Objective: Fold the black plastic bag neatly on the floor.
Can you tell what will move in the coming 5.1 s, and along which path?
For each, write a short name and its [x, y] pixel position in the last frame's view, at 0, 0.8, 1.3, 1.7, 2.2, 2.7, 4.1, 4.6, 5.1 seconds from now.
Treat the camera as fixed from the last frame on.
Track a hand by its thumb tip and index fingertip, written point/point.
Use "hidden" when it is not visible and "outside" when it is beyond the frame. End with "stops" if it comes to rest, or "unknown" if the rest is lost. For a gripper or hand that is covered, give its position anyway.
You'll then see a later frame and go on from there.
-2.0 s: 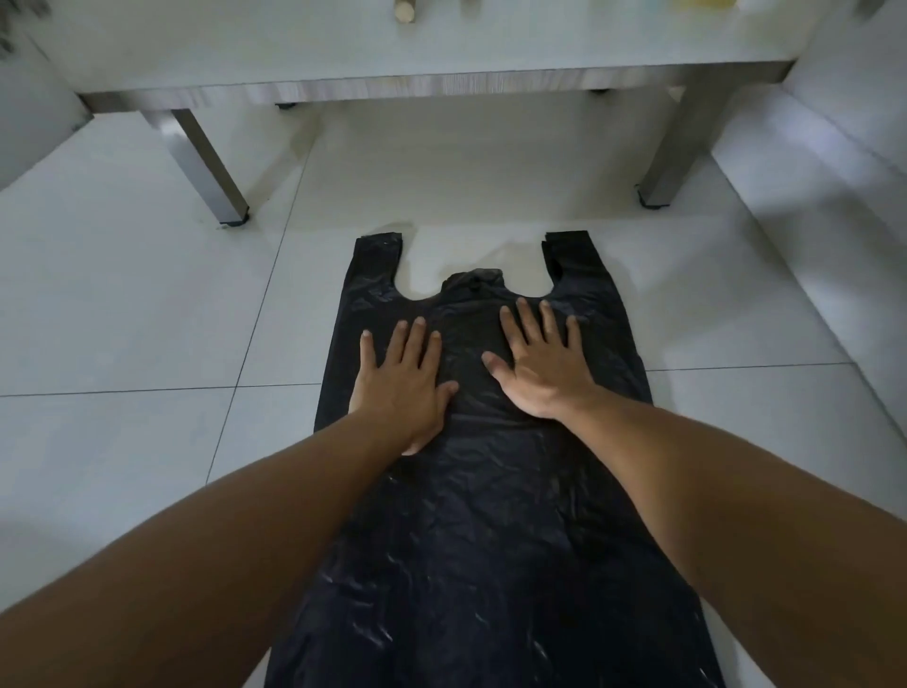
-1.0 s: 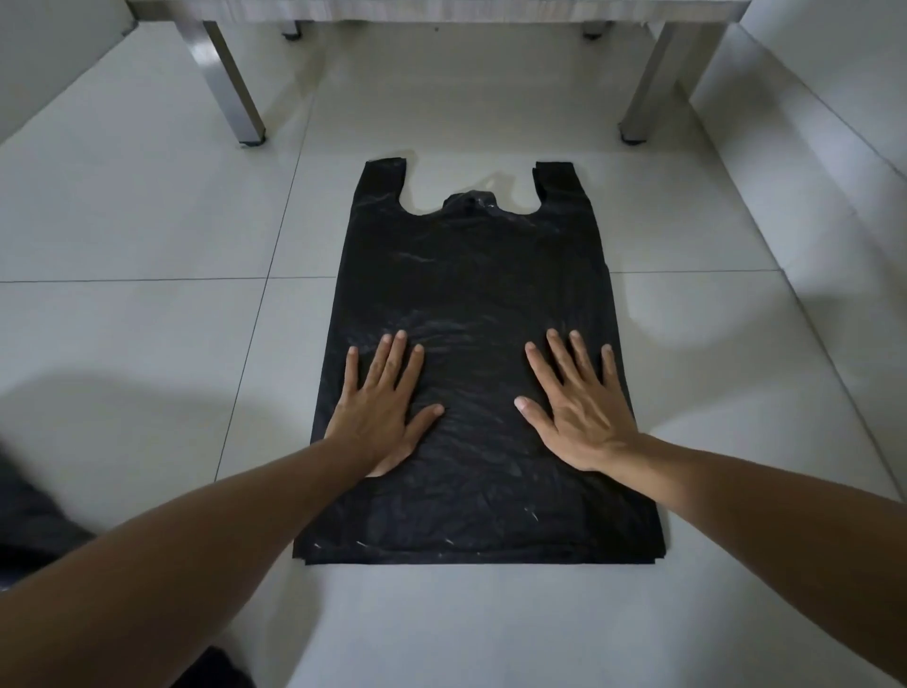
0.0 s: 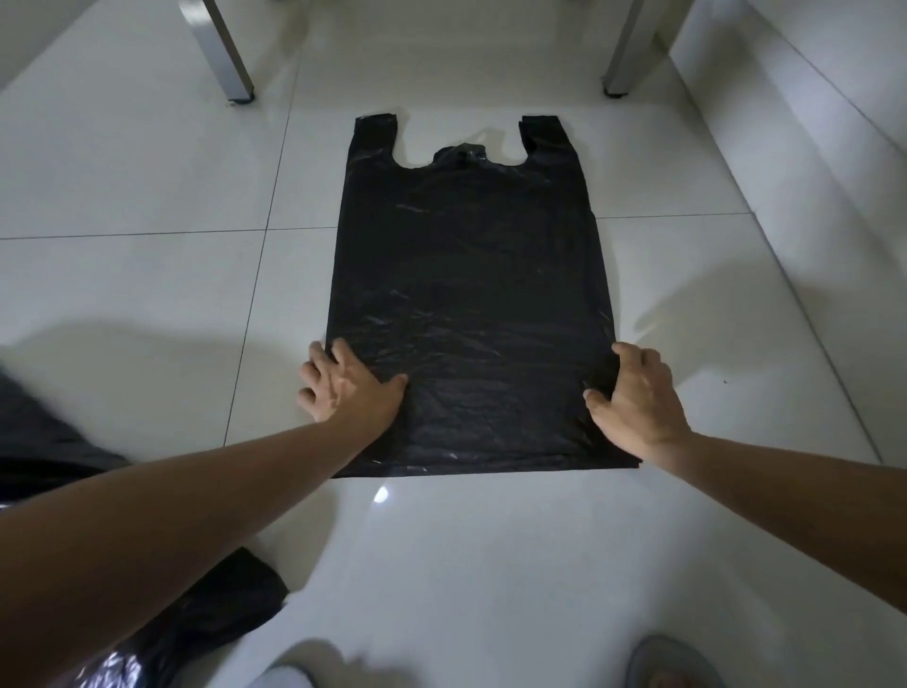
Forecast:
black plastic bag: [128, 582] [128, 582] [128, 582] [138, 561] [181, 522] [244, 384] [500, 274] [498, 281] [507, 284]
left hand: [402, 370]/[343, 344] [285, 384]/[263, 363] [15, 482]/[61, 423] [7, 420]/[30, 404] [7, 418]/[43, 394] outside [410, 305]/[398, 333] [394, 287]/[367, 268] [432, 266]/[399, 273]
right hand: [586, 394]/[616, 350] [440, 369]/[447, 322] [163, 515]/[181, 507] [148, 503]/[164, 478] [113, 411]/[162, 410] [273, 246]/[275, 234] unknown

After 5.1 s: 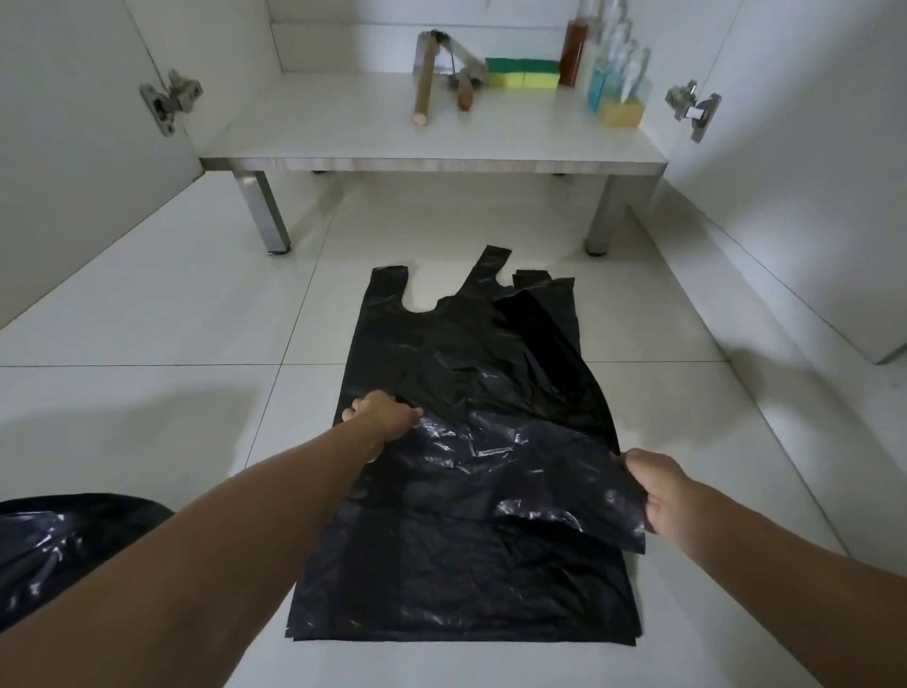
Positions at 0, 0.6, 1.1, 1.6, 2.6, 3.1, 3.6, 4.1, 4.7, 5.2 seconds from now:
black plastic bag: [503, 414] [464, 408] [458, 441] [460, 466] [459, 462] [461, 443] [461, 442] [460, 439] [459, 442] [464, 430]
left hand: [427, 407]/[397, 410] [343, 432]/[330, 426] [353, 488]/[320, 470] [343, 546]/[313, 498] [449, 513]/[447, 462] [432, 521]/[422, 459] [388, 507]/[365, 448] [440, 525]/[432, 465] [437, 479]/[428, 428] [419, 422]/[405, 379]
right hand: [613, 468]/[604, 469] [571, 438]/[572, 452] [574, 455]/[611, 446] [587, 566]/[610, 507] [568, 498]/[563, 467] [497, 533]/[507, 479] [533, 521]/[557, 467] [477, 525]/[488, 473] [492, 466]/[505, 420] [503, 411]/[525, 377]

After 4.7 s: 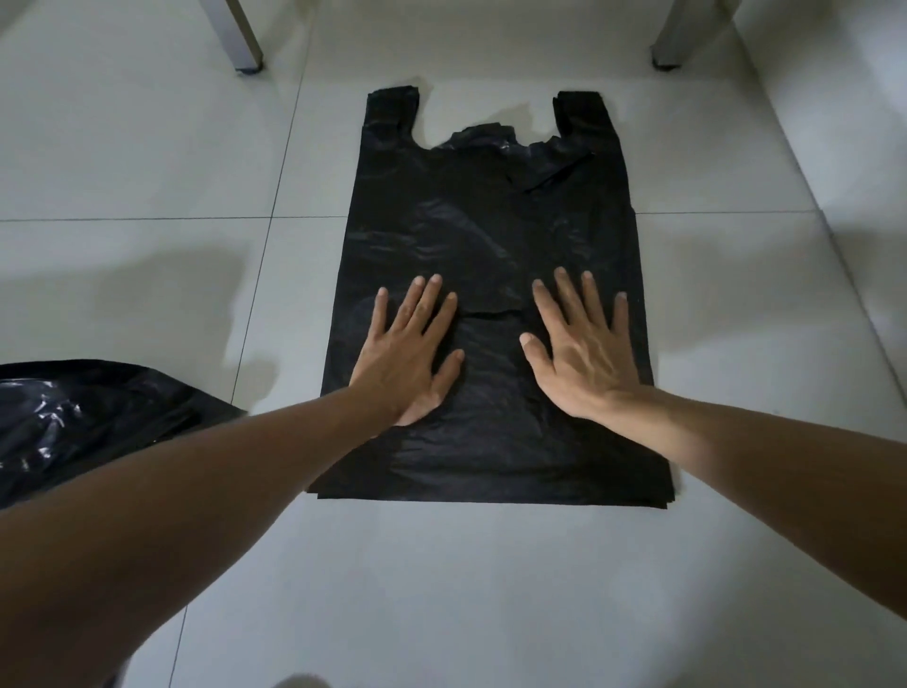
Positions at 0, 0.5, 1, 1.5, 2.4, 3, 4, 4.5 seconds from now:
black plastic bag: [489, 305] [492, 302] [494, 301] [493, 303] [492, 280] [491, 280] [488, 281] [489, 290]
left hand: [462, 347]/[449, 290] [438, 285]/[420, 235] [486, 256]/[481, 208] [487, 217]/[473, 173] [485, 215]/[468, 171] [485, 214]/[469, 169] [430, 157]/[396, 120] [447, 160]/[412, 112]
right hand: [524, 334]/[540, 282] [537, 272]/[565, 231] [540, 272]/[567, 231] [539, 273]/[567, 232] [540, 167]/[558, 133] [530, 162]/[541, 130] [532, 179]/[558, 146] [531, 179]/[558, 145]

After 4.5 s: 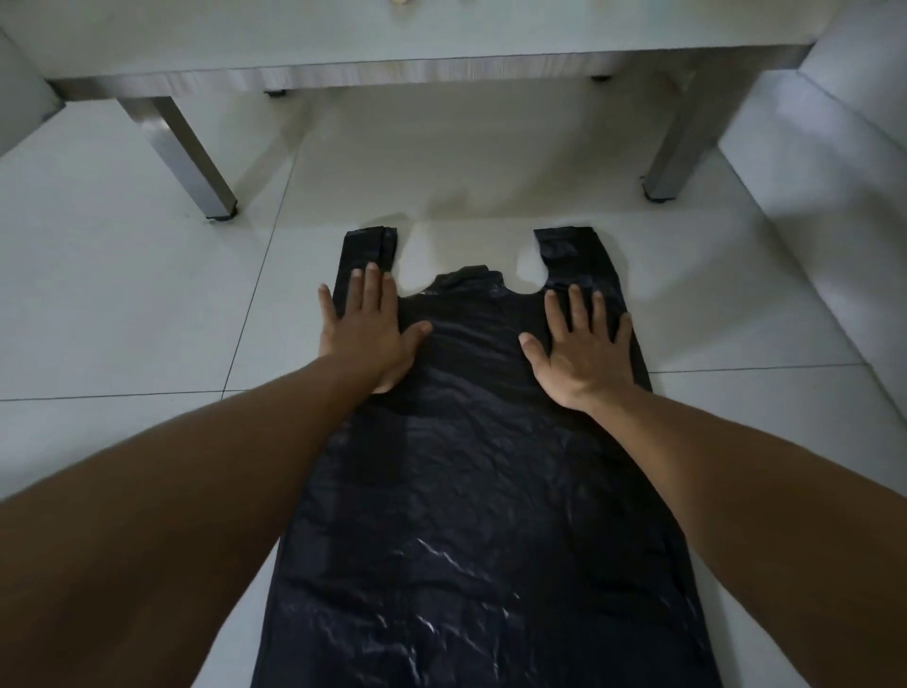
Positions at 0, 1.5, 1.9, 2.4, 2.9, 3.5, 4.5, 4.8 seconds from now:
black plastic bag: [482, 461] [489, 522] stops
black plastic bag: outside outside outside outside outside [22, 678] [521, 405] [506, 413]
left hand: [426, 321]/[387, 268] [417, 512]/[387, 433] [350, 573]/[327, 476] outside outside outside [474, 639]/[463, 652] [418, 607]/[336, 597]
right hand: [523, 333]/[551, 290] [542, 508]/[565, 431] [432, 583]/[464, 462] outside outside [27, 595]/outside [794, 528]/[799, 517] [727, 661]/[728, 650]

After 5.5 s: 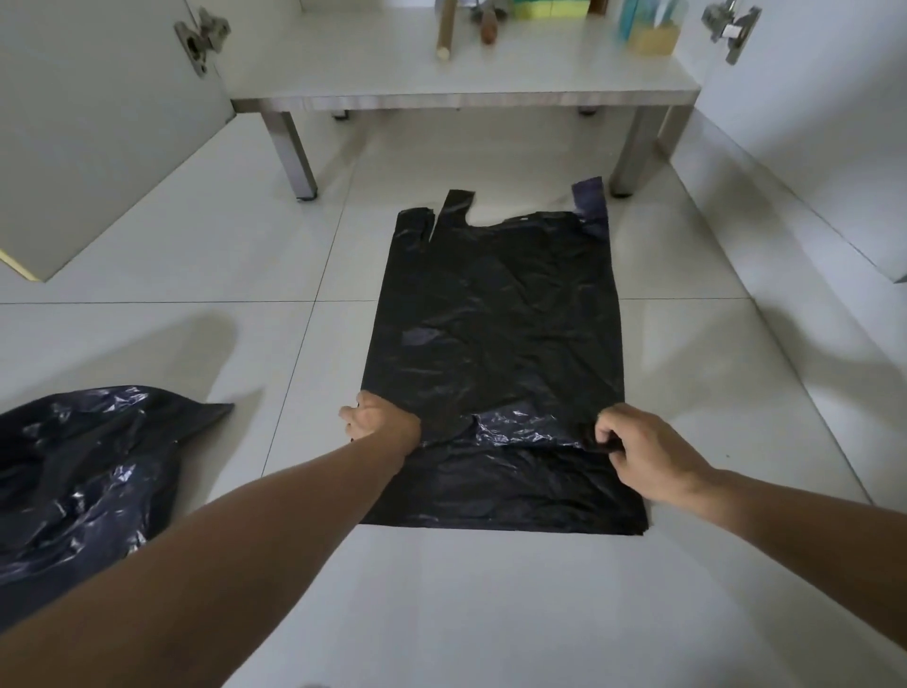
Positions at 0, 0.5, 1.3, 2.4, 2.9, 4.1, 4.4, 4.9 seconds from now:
black plastic bag: [503, 340] [501, 343] [491, 372] stops
left hand: [406, 421]/[367, 403] [409, 409]/[391, 407] [372, 490]/[347, 480] [463, 485]/[442, 415] [460, 477]/[441, 415] [479, 353]/[478, 319] [445, 351]/[431, 313] [499, 323]/[498, 286]
right hand: [624, 454]/[607, 444] [622, 457]/[610, 446] [656, 521]/[624, 511] [550, 472]/[550, 422] [500, 464]/[507, 419] [498, 339]/[506, 309] [516, 336]/[536, 307] [531, 334]/[556, 307]

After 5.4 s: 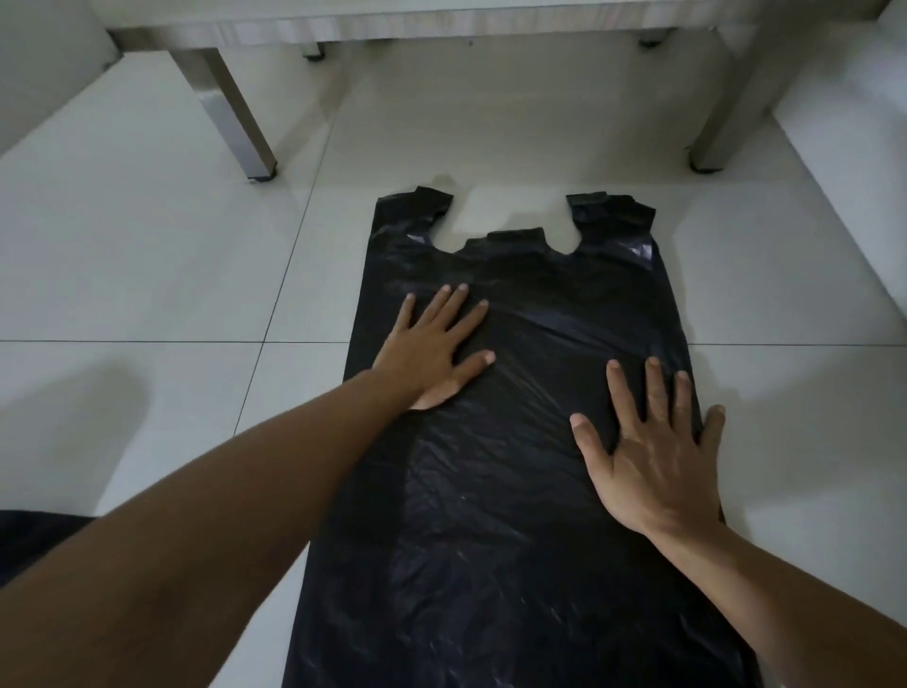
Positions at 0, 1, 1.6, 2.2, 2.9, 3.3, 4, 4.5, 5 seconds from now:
black plastic bag: [517, 461] [515, 423] [514, 405] [512, 397] [505, 390] [509, 385] [506, 394] [507, 407] [511, 427]
left hand: [490, 350]/[484, 295] [491, 338]/[463, 286] [493, 335]/[464, 281] [491, 335]/[461, 282] [448, 282]/[447, 259] [423, 219]/[374, 207] [449, 261]/[424, 221] [464, 326]/[435, 277] [461, 331]/[435, 279]
right hand: [582, 413]/[618, 359] [510, 326]/[517, 279] [605, 223]/[622, 206] [558, 226]/[579, 205] [509, 297]/[530, 259] [508, 297]/[529, 260] [508, 297]/[529, 260] [508, 298]/[531, 258] [583, 310]/[598, 268]

